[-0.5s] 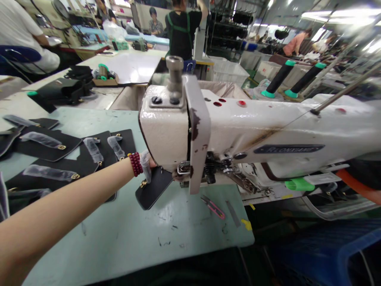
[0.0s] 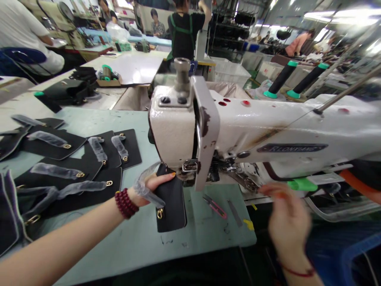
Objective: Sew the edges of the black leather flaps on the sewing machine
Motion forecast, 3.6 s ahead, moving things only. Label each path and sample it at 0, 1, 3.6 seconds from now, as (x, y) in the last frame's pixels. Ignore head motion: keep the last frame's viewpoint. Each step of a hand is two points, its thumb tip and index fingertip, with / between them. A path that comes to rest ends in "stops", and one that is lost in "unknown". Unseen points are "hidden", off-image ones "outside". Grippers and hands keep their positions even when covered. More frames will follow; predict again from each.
black leather flap with wrapped handle: (170, 199) (169, 194) (176, 189)

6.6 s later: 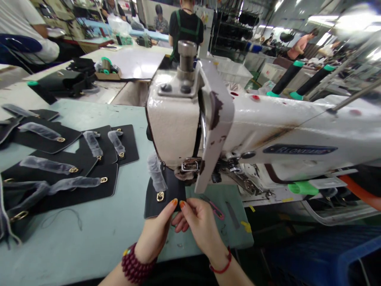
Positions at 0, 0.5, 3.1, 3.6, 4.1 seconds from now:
black leather flap with wrapped handle: (165, 189) (163, 191) hidden hidden (151, 180)
right hand: (179, 199)/(177, 215) (183, 205)/(181, 217) (177, 195)/(172, 206) (183, 192)/(180, 205) (186, 185)/(179, 195)

